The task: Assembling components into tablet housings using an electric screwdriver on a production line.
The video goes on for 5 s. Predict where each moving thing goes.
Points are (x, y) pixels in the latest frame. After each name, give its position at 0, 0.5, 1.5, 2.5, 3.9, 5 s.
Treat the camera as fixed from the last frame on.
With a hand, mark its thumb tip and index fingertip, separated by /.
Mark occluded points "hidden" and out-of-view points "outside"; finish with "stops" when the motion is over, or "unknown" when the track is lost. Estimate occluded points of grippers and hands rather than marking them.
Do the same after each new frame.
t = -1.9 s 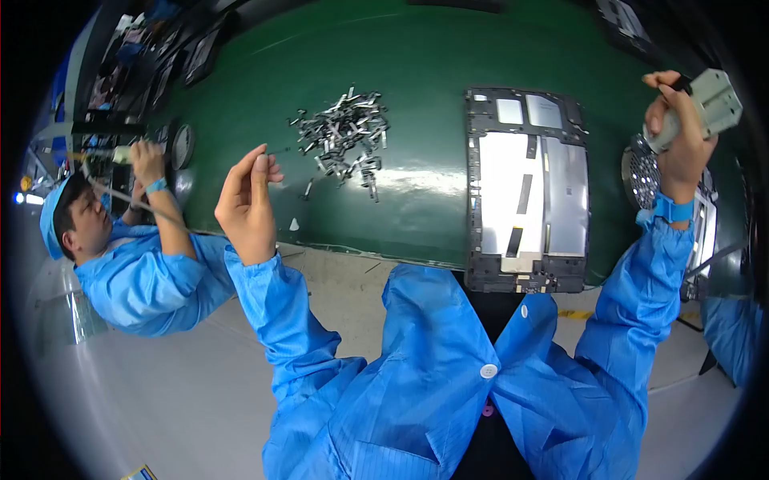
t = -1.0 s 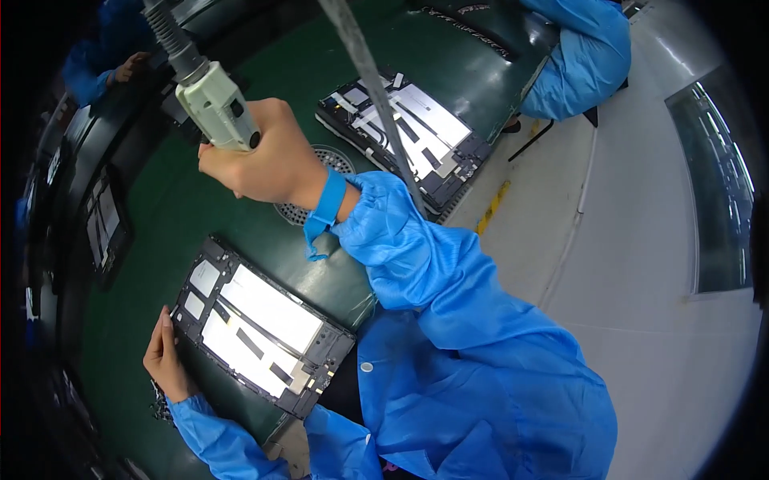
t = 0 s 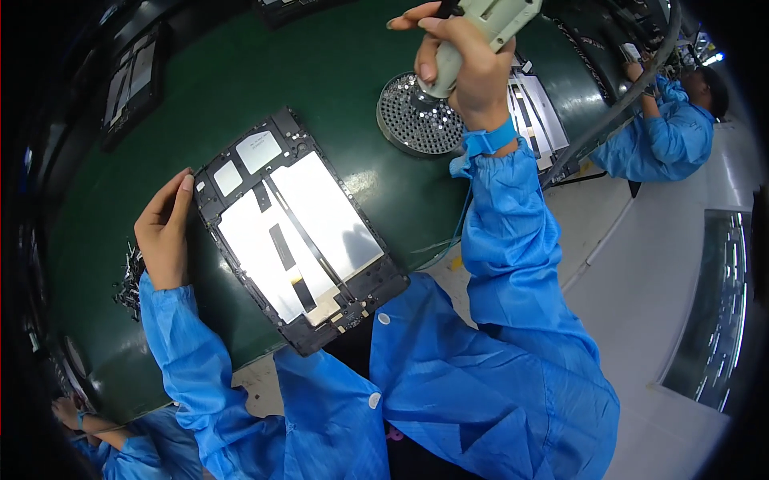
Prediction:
pale green electric screwdriver: (478, 30) (453, 56) (462, 37) (166, 146) (167, 195) (164, 189)
right hand: (432, 20)/(415, 14) (419, 30)/(398, 28) (413, 31)/(387, 27) (106, 93)/(110, 101) (100, 137)/(111, 151) (102, 147)/(119, 169)

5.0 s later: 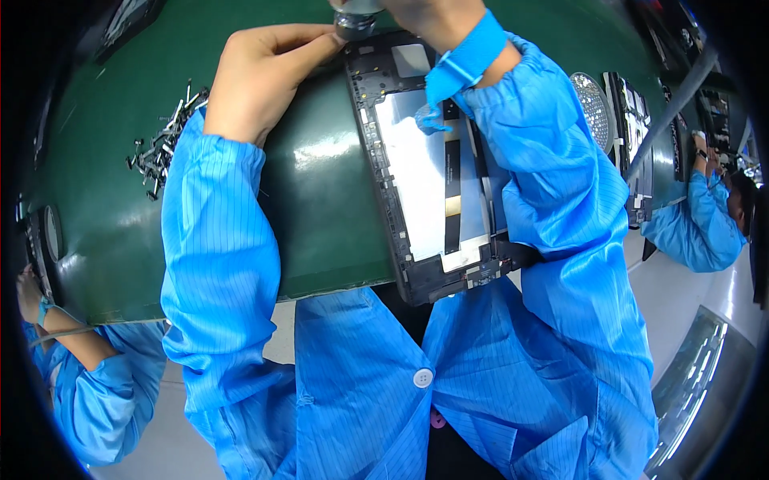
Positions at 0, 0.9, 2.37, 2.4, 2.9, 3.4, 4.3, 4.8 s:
pale green electric screwdriver: (358, 12) outside (621, 26) (628, 28) (655, 57) (652, 101) (679, 107) (684, 111)
black and silver tablet housing: (433, 168) (434, 164) outside stops
black and silver tablet housing: hidden hidden outside outside (457, 151) (440, 148) stops
small black and silver component: hidden hidden hidden hidden (193, 255) (196, 235) (363, 18) (368, 21)
left hand: (336, 42)/(333, 35) (447, 283)/(442, 210) unknown
right hand: outside outside (594, 16)/outside (595, 16)/outside (636, 28)/(610, 0) (679, 76)/(660, 41) (661, 81)/(649, 58) (666, 87)/(652, 63)

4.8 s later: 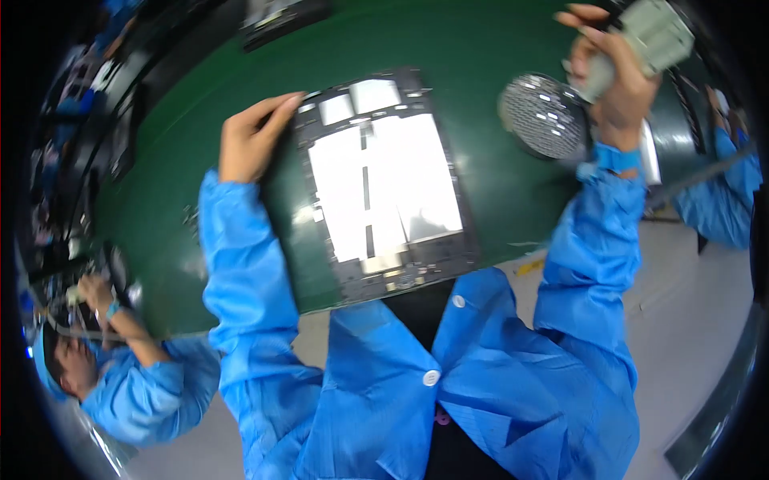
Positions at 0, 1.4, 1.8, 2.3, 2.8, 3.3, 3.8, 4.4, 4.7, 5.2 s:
pale green electric screwdriver: (633, 48) (574, 51) (578, 45) (585, 35) outside (244, 78) (260, 90) (254, 90) (256, 43) (246, 38)
small black and silver component: (310, 95) hidden hidden hidden (296, 108) hidden hidden hidden hidden hidden
left hand: (293, 105)/(294, 97) (267, 119)/(274, 110) (263, 120)/(272, 109) (273, 118)/(282, 109) (275, 117)/(284, 107) (291, 113)/(298, 106) (290, 111)/(297, 104) (290, 112)/(297, 102) (241, 115)/(239, 100) (276, 115)/(276, 100)
right hand: (596, 31)/(574, 12) (543, 21)/(530, 20) (538, 23)/(521, 21) (541, 26)/(523, 23) outside (199, 47)/(202, 68) (214, 47)/(214, 66) (210, 41)/(211, 66) outside/(201, 17) outside/(189, 11)

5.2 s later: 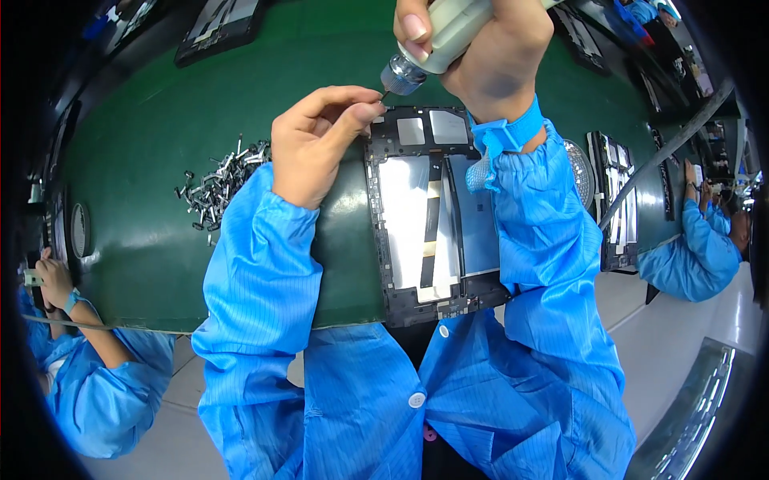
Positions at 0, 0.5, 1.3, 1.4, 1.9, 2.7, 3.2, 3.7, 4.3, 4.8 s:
pale green electric screwdriver: (447, 31) (470, 33) (465, 30) (471, 31) (472, 35) (458, 28) (400, 59) (386, 80) stops
left hand: (379, 110)/(373, 93) (356, 101)/(382, 97) (353, 103)/(377, 99) (353, 104)/(377, 97) (358, 98)/(377, 110) (323, 77)/(354, 82) (372, 106)/(372, 106) (367, 107)/(370, 104) stops
right hand: outside outside outside outside outside outside (378, 4)/(356, 20) (365, 9)/(349, 27) (362, 9)/(347, 30) (354, 11)/(351, 40)

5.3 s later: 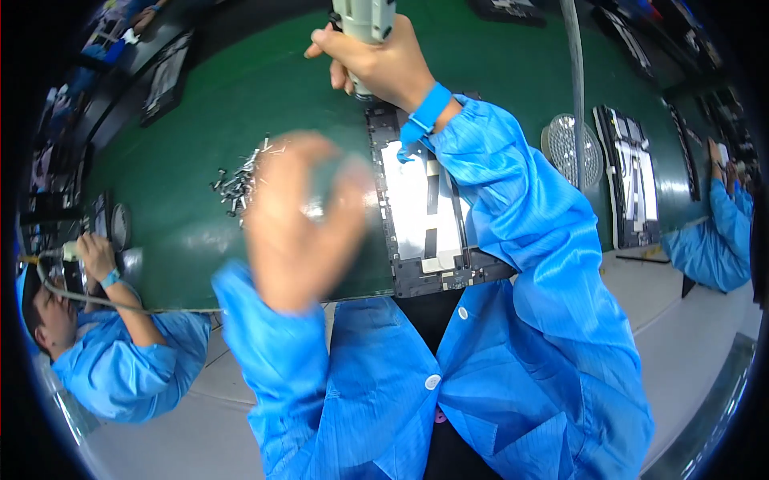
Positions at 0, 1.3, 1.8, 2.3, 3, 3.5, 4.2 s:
pale green electric screwdriver: (364, 24) (597, 70) (593, 63) (608, 72) (605, 79) (600, 77) (603, 92)
black and silver tablet housing: hidden outside outside (423, 190) (439, 200) stops
small black and silver component: hidden hidden hidden hidden (212, 192) (356, 99) hidden
left hand: (374, 199)/(339, 159) outside outside (404, 210)/(351, 172) (204, 206)/(201, 194) (339, 104)/(338, 102) (341, 107)/(340, 103)
right hand: (315, 44)/(315, 47) (575, 62)/(573, 49) (566, 59)/(564, 53) (576, 58)/(566, 39) (574, 66)/(566, 44) (563, 70)/(553, 51) (574, 73)/(562, 66)

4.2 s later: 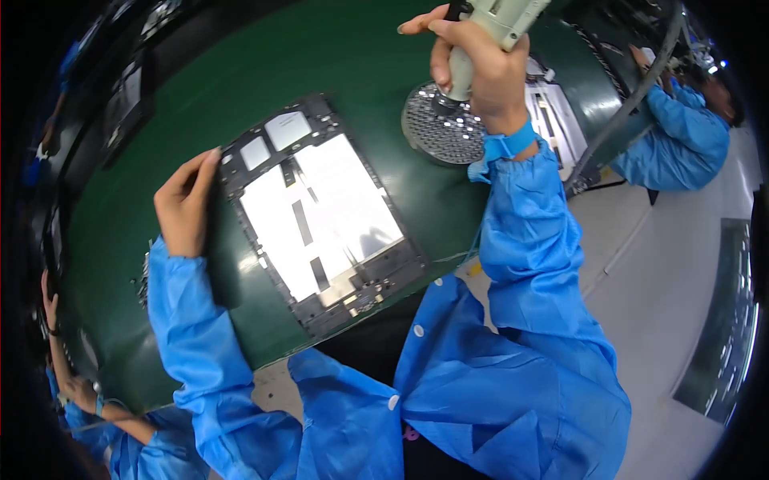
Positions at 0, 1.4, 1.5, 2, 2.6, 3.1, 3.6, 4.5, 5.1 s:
pale green electric screwdriver: (490, 30) (486, 49) (494, 45) (231, 115) (213, 152) (218, 160) (220, 157) (214, 62) outside
black and silver tablet housing: (318, 216) (318, 216) (318, 216) (318, 216) (318, 216) (318, 216) (318, 216) (359, 222) (215, 65)
left hand: (213, 159)/(215, 153) (206, 163)/(212, 152) (210, 163)/(216, 152) (245, 163)/(250, 153) (246, 158)/(251, 146) (246, 157)/(250, 145) (244, 155)/(249, 141) (429, 319)/(366, 266) (232, 110)/(203, 110)
right hand: (444, 21)/(427, 17) (445, 32)/(427, 36) (440, 34)/(425, 34) (169, 73)/(176, 89) (152, 103)/(163, 128) (154, 106)/(161, 125) (152, 104)/(162, 124) (164, 110)/(173, 106) outside

